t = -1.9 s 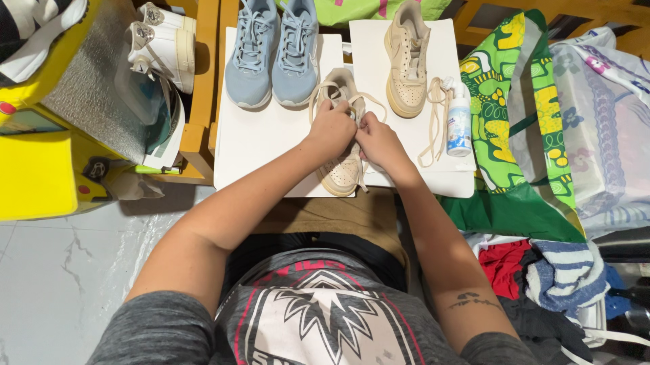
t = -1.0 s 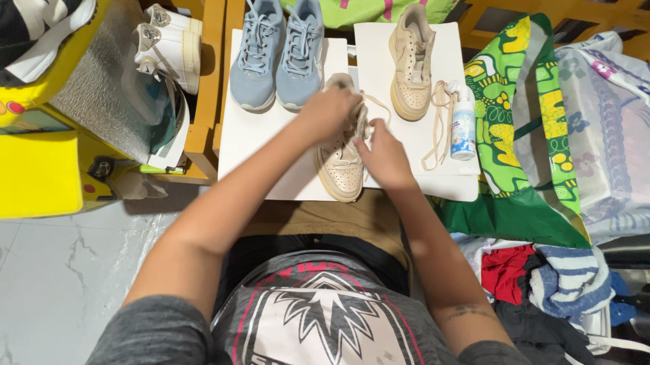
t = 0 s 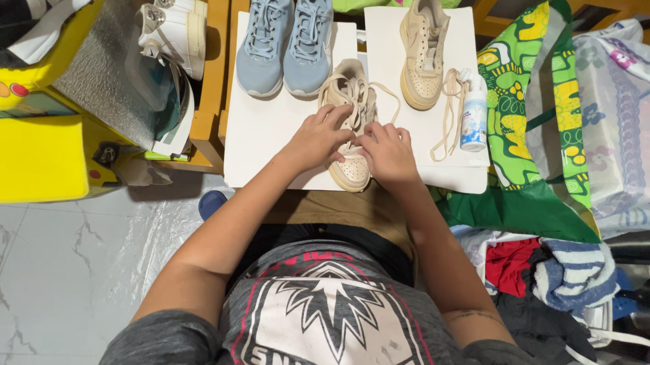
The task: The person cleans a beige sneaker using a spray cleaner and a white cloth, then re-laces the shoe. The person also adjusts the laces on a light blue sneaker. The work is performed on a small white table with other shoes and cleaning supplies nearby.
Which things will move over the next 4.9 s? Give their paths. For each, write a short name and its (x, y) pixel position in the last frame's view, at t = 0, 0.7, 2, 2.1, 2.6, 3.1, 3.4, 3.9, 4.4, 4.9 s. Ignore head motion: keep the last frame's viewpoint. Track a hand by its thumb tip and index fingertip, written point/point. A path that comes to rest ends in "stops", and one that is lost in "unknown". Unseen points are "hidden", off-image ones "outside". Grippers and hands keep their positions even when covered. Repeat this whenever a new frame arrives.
beige shoelace: (356, 109) (356, 109) (352, 109) (352, 109) (352, 109) (377, 88) (388, 82) (356, 94) (358, 127) (353, 140)
left hand: (342, 164)/(351, 140) (347, 159)/(355, 142) (353, 167)/(358, 150) (352, 168)/(359, 149) (358, 149)/(349, 137) (378, 133)/(374, 127) (370, 95)/(379, 103) (320, 84)/(324, 100) (274, 130)/(272, 145) (333, 146)/(333, 146)
right hand: (360, 155)/(360, 146) (362, 153)/(363, 148) (366, 127)/(367, 131) (364, 121)/(365, 124) (360, 120)/(363, 121) (400, 59)/(388, 60) (424, 57)/(410, 60) (373, 103)/(367, 99) (460, 104)/(455, 104) (375, 135)/(371, 132)

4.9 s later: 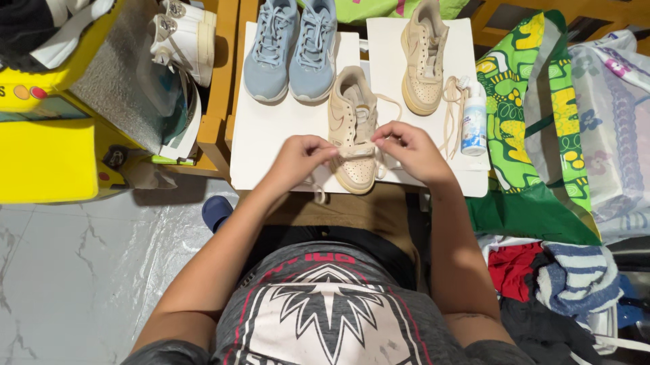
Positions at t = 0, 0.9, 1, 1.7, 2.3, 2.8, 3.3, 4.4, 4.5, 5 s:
beige shoelace: (355, 148) (351, 161) (350, 162) (351, 158) (360, 156) (350, 158) (351, 159) (350, 154) (349, 154) (347, 159)
left hand: (336, 153)/(336, 154) (343, 168)/(338, 169) (341, 171)/(336, 173) (344, 157)/(338, 157) (354, 150)/(349, 149) (342, 158)/(336, 157) (344, 157)/(336, 156) (345, 155)/(347, 117) (344, 153)/(358, 115) (337, 167)/(350, 135)
right hand: (377, 143)/(373, 140) (355, 149)/(355, 147) (355, 149)/(355, 147) (350, 162)/(353, 153) (355, 164)/(360, 156) (348, 163)/(351, 158) (347, 163)/(350, 158) (354, 156)/(356, 153) (352, 155)/(356, 153) (354, 151)/(354, 151)

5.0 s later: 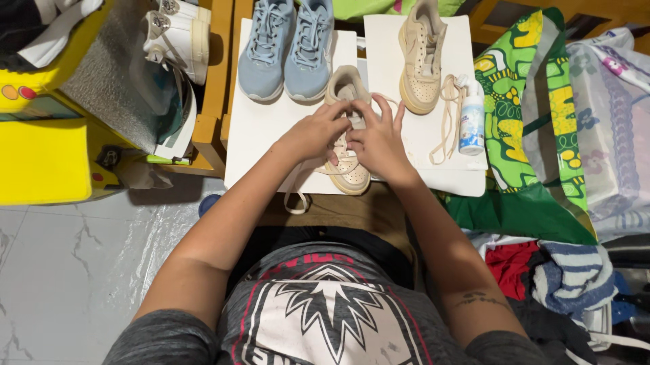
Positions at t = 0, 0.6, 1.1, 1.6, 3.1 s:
beige shoelace: (343, 154) (350, 140) (377, 119) (347, 140) (360, 107)
left hand: (333, 163)/(346, 130) (331, 165)/(346, 132) (330, 167)/(344, 137) (331, 167)/(345, 134) (337, 132)/(348, 128)
right hand: (350, 146)/(350, 146) (355, 132)/(358, 132) (440, 71)/(439, 70) (349, 145)/(351, 136) (365, 111)/(366, 105)

